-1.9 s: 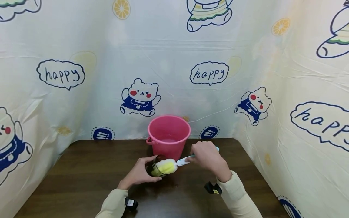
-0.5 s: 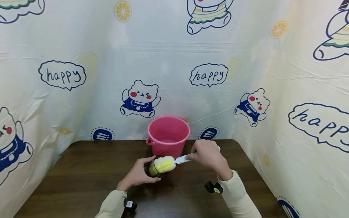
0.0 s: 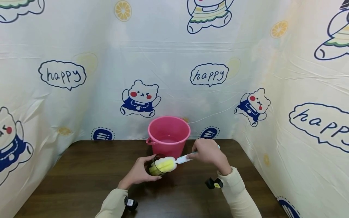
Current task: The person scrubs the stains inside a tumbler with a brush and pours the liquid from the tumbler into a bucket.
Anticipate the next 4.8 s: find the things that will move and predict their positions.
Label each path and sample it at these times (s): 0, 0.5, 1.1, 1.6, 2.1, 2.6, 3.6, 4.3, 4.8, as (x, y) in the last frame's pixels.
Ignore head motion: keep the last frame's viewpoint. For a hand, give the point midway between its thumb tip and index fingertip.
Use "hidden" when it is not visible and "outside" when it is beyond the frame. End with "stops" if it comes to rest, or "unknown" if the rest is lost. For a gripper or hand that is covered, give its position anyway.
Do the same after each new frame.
right hand: (187, 160) (185, 159) (182, 160) stops

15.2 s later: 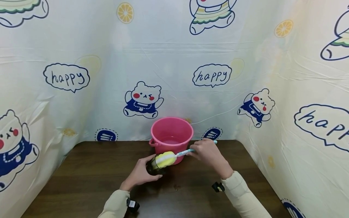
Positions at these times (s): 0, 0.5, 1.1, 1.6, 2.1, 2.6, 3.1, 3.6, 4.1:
sponge brush with light blue handle: (182, 153) (181, 155) (183, 155) (184, 155) (184, 156) (183, 159) (187, 160) (185, 160) (183, 160)

